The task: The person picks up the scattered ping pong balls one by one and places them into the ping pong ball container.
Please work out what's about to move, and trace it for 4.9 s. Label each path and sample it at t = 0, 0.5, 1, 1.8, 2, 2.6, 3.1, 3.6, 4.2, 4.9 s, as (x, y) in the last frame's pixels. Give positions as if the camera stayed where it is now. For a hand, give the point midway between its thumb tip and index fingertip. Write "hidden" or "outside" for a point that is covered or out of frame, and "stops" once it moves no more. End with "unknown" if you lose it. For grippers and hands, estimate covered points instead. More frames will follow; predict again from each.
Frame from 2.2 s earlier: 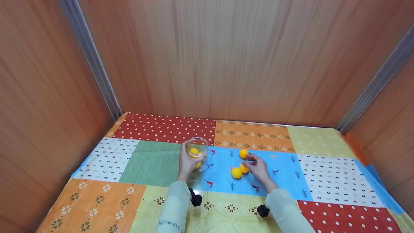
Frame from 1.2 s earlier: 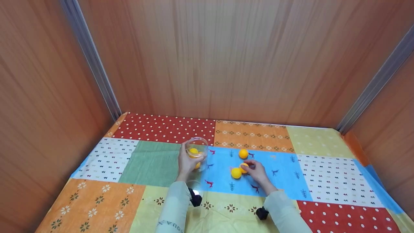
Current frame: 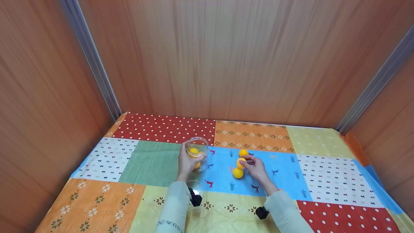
orange ping pong ball: (241, 163) (234, 158) (227, 155) (215, 148) (213, 145) (205, 142) (199, 148) hidden hidden hidden
right hand: (238, 159) (231, 155) (224, 151) (212, 143) (210, 141) (202, 138) (201, 137) (205, 139) (214, 146) (226, 157)

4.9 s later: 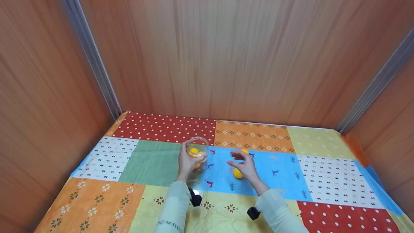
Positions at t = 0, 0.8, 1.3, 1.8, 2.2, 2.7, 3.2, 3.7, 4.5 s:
orange ping pong ball: (238, 173) (238, 173) (239, 173) (239, 173) (238, 172) (237, 171) (235, 168) (231, 163) (223, 153)
right hand: (226, 157) (233, 165) (234, 168) (234, 172) (234, 172) (233, 171) (230, 167) (226, 162) (218, 152)

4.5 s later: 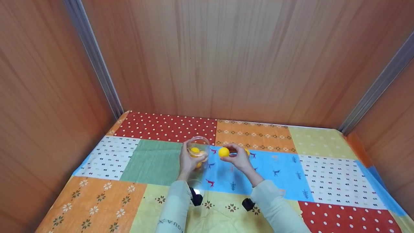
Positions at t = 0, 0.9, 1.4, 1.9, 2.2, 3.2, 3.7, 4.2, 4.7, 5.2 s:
orange ping pong ball: (224, 153) (211, 144) (206, 141) hidden hidden hidden hidden hidden hidden hidden
right hand: (220, 152) (207, 143) (202, 141) (201, 138) (207, 137) (226, 140) (235, 146) (239, 150) (239, 153) (240, 154)

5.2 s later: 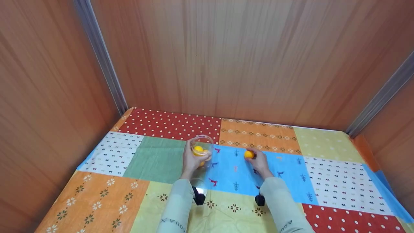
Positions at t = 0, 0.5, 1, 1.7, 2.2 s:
orange ping pong ball: (248, 155) (244, 154) (241, 154) (235, 150) (229, 147)
right hand: (244, 154) (240, 153) (237, 152) (231, 149) (224, 146)

